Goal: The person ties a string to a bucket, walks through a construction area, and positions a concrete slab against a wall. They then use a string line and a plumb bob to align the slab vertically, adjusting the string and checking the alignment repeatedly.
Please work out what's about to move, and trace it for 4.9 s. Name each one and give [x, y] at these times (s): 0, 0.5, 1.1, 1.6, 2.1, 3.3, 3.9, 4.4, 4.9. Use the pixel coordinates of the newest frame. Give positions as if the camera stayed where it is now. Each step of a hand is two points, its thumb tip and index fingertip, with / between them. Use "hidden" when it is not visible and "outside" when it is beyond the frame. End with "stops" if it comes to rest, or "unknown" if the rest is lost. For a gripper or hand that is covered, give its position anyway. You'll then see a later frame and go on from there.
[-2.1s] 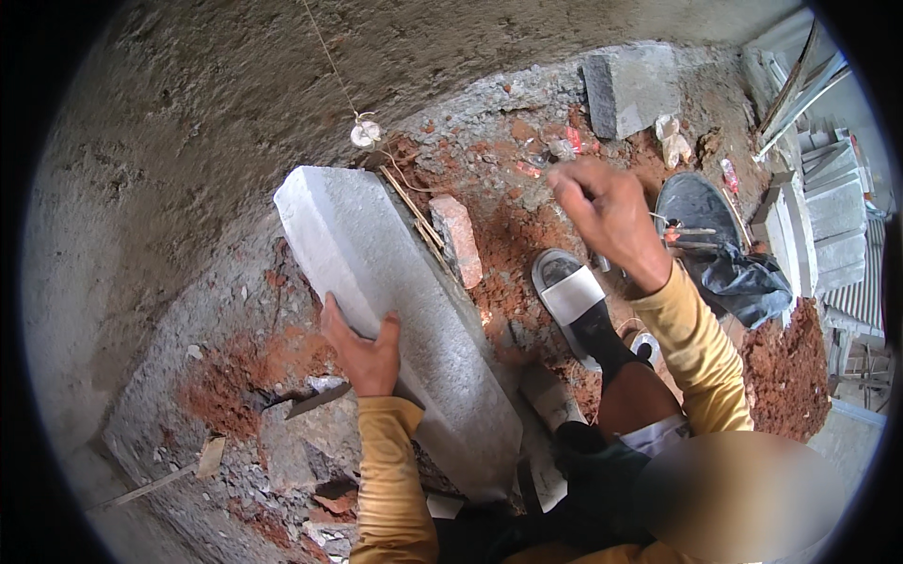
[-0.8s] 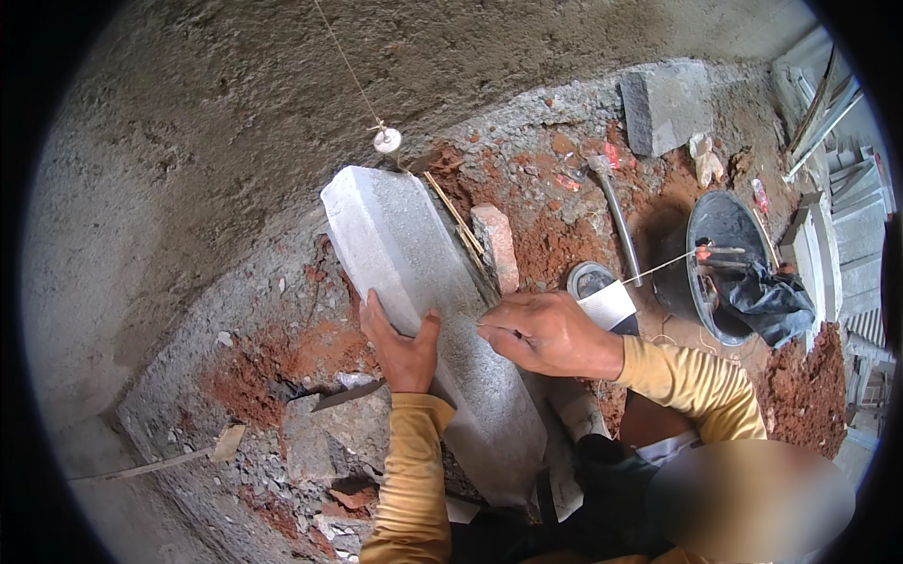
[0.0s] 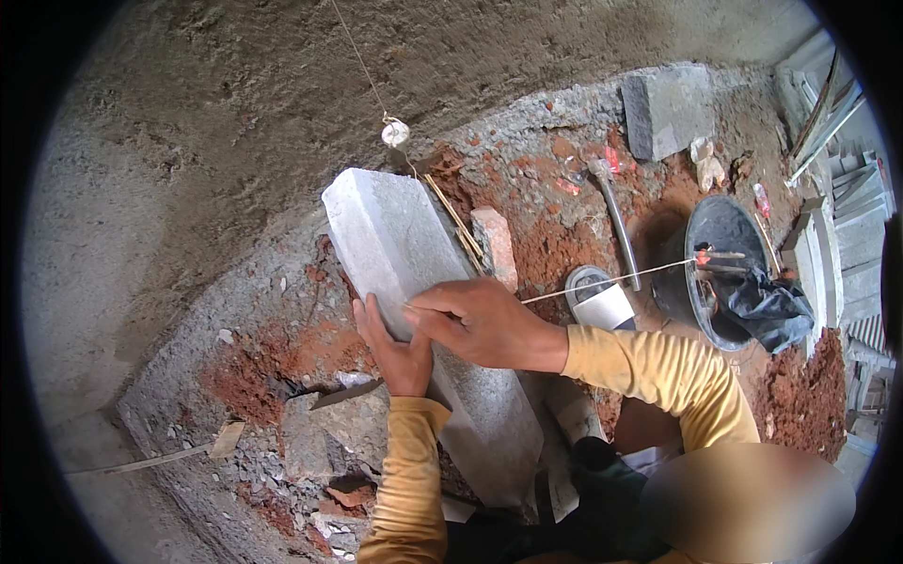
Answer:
thin guide string line: [550, 295] [548, 319] [501, 318] stops
left hand: [417, 318]/[371, 297] [425, 321]/[420, 304] [457, 332]/[453, 322] stops
right hand: [423, 322]/[423, 320] [455, 365]/[461, 360] [409, 171]/[437, 124] [405, 162]/[422, 133] [396, 157]/[418, 124] [386, 155]/[412, 120] stops

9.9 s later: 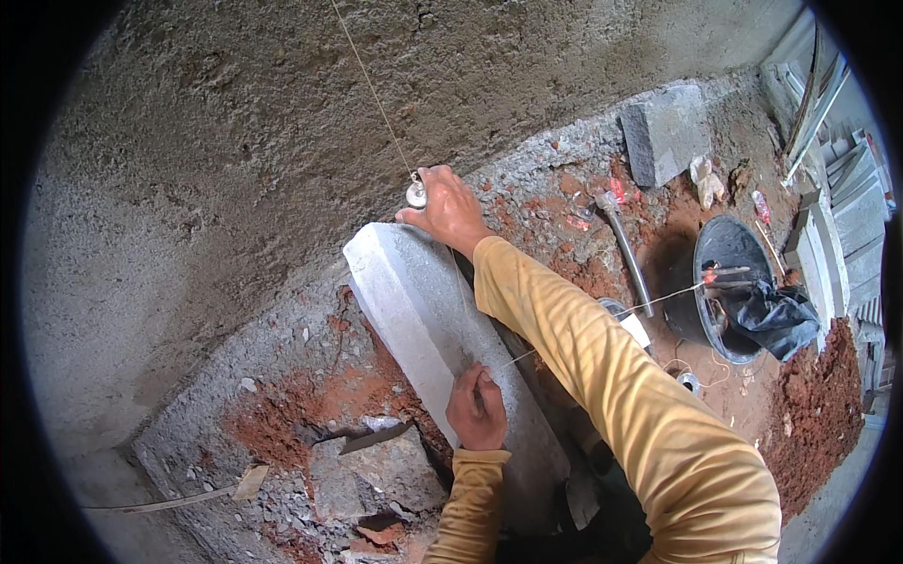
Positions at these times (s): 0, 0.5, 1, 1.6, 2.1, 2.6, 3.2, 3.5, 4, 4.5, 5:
white plumb bob on a cord: [416, 195] [416, 193] [414, 193] [415, 193] [416, 192] [418, 195] [418, 195] [418, 195] [414, 199] [396, 204] [396, 211]
thin guide string line: [522, 357] [521, 356] [514, 359] [513, 360] [519, 352] [518, 346] [573, 303] stops
hatchet with a grey metal handle: [625, 250] [625, 250] [625, 250] [625, 250] [625, 250] [625, 250] [625, 250] [625, 250] [614, 231] [614, 232] [465, 173]
left hand: [483, 378]/[477, 367] [482, 378]/[478, 367] [479, 379]/[475, 369] [478, 378]/[476, 371] [483, 379]/[474, 368] [461, 387]/[447, 370] [364, 331]/[357, 328] [371, 308]/[355, 303] [419, 195]/[387, 204] [396, 195]/[389, 196] [399, 200]/[388, 200]
right hand: [404, 217]/[425, 170] [403, 215]/[425, 169] [401, 213]/[422, 175] [400, 214]/[421, 175] [407, 219]/[424, 171] [423, 227]/[436, 175] [767, 214]/[759, 216] [697, 231]/[689, 235] [618, 241]/[627, 233] [619, 252]/[625, 245] [488, 188]/[489, 169]

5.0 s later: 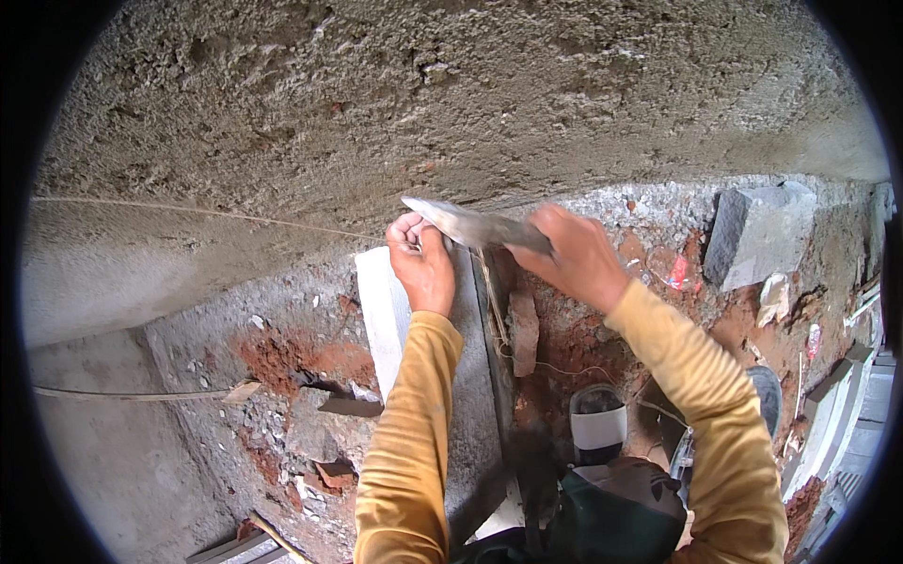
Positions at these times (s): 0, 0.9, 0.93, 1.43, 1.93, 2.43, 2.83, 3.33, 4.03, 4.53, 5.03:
white plumb bob on a cord: [415, 243] [415, 248] [415, 246] [414, 243] [416, 333] [403, 351] [409, 338] [414, 297] [418, 286] [419, 290] [416, 295]
hatchet with a grey metal handle: [501, 230] [505, 218] [508, 219] [549, 249] [488, 258] [481, 222] [565, 242] [633, 260] stops
black plastic bag: [741, 492] [741, 492] [741, 492] [741, 492] [741, 492] [741, 492] [741, 492] [741, 492] [729, 482] [758, 472] [745, 424]
left hand: [427, 221]/[418, 215] [426, 222]/[420, 223] [426, 220]/[421, 221] [422, 217]/[420, 219] [425, 304]/[417, 298] [408, 324]/[401, 319] [414, 310]/[410, 303] [394, 269]/[397, 260] [409, 258]/[412, 248] [410, 260]/[414, 251] [418, 269]/[420, 263]
right hand: [522, 254]/[533, 232] [520, 237]/[531, 220] [525, 240]/[536, 224] [557, 273]/[567, 255] [504, 280]/[508, 246] [487, 245]/[513, 218] [567, 258]/[586, 242] [796, 366]/[787, 356] [724, 486]/[739, 483] [799, 501]/[798, 486] [738, 423]/[747, 412]

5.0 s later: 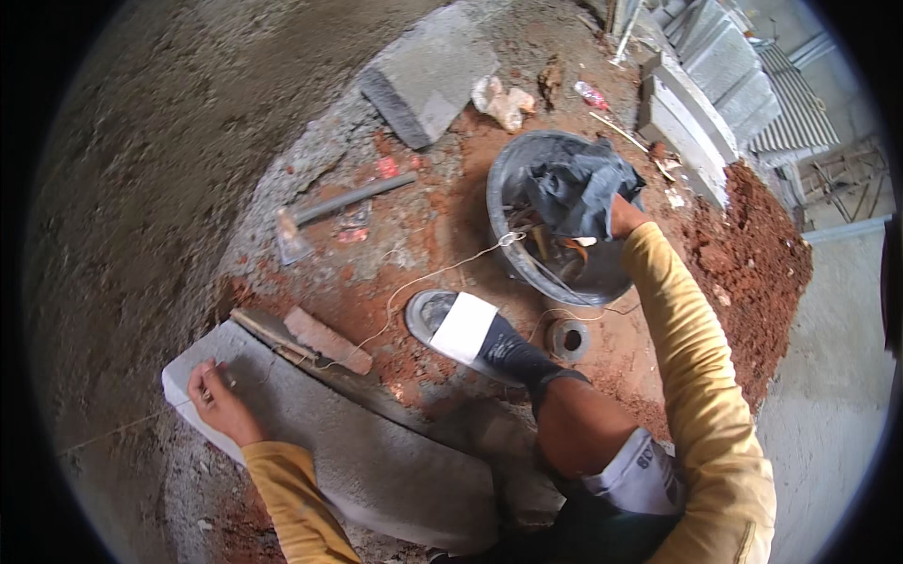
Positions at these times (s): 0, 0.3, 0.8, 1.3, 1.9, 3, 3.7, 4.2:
white plumb bob on a cord: [212, 386] [215, 385] [209, 383] [211, 381] [211, 379] [212, 378] [217, 347] [196, 324]
black plastic bag: [583, 192] [596, 197] [601, 207] [597, 206] [600, 168] [557, 195] [579, 191] [557, 200]
left hand: [203, 368]/[205, 364] [206, 365]/[206, 362] [208, 361]/[207, 360] [213, 358]/[210, 357] [206, 361]/[204, 357] [210, 360]/[207, 356] [229, 335]/[205, 337] [210, 316]/[184, 317]
right hand: [576, 198]/[574, 184] [573, 202]/[571, 188] [571, 211]/[565, 197] [572, 211]/[564, 196] [585, 175]/[578, 158] [540, 208]/[538, 189] [596, 220]/[591, 206] [637, 244]/[629, 230]

